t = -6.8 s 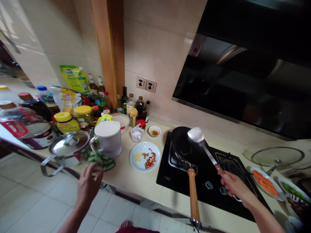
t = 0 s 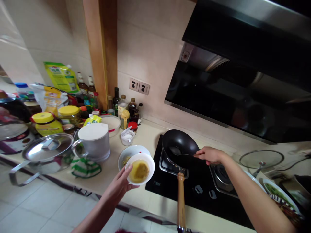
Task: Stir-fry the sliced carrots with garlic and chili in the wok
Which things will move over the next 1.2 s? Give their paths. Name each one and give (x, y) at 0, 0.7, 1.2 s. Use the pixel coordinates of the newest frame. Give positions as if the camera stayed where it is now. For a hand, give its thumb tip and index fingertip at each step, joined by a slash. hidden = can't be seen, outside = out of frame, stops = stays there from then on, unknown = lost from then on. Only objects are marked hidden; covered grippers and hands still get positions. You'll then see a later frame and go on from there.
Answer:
metal spatula with wooden handle: (190, 155) (200, 160) hidden
small striped bowl of oil: (140, 170) (147, 168) (147, 168)
left hand: (133, 165)/(135, 162) (141, 165)/(141, 161) (142, 164)/(140, 160)
right hand: (201, 158)/(197, 158) (208, 164)/(204, 164) unknown

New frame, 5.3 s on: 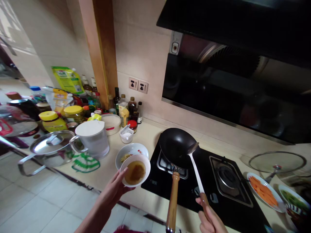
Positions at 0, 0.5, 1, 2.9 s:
small striped bowl of oil: (135, 171) (135, 171) (137, 171) (146, 154)
left hand: (129, 168)/(130, 164) (129, 168)/(130, 163) (131, 168)/(131, 162) (141, 150)/(143, 150)

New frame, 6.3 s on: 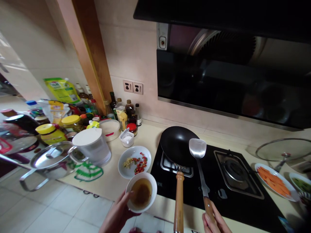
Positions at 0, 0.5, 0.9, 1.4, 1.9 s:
small striped bowl of oil: (141, 192) (144, 192) (146, 189) (152, 180) (149, 181)
left hand: (134, 190)/(136, 186) (137, 189)/(139, 184) (140, 185)/(140, 180) (145, 177)/(145, 170) (142, 177)/(142, 170)

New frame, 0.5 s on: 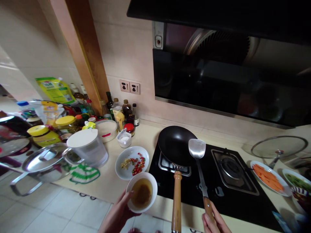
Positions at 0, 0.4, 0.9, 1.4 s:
small striped bowl of oil: (141, 192) (144, 189) (149, 180) (147, 181)
left hand: (134, 190)/(136, 185) (138, 186)/(138, 180) (143, 177)/(143, 171) (140, 178)/(140, 170)

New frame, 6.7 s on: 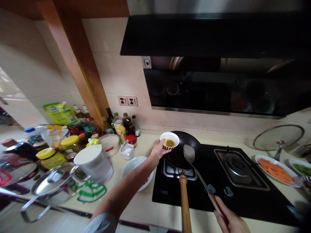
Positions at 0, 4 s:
small striped bowl of oil: (169, 140) (147, 143)
white dish of garlic and chili: (136, 170) (131, 178)
left hand: (165, 138)/(165, 140) (130, 194)/(128, 197)

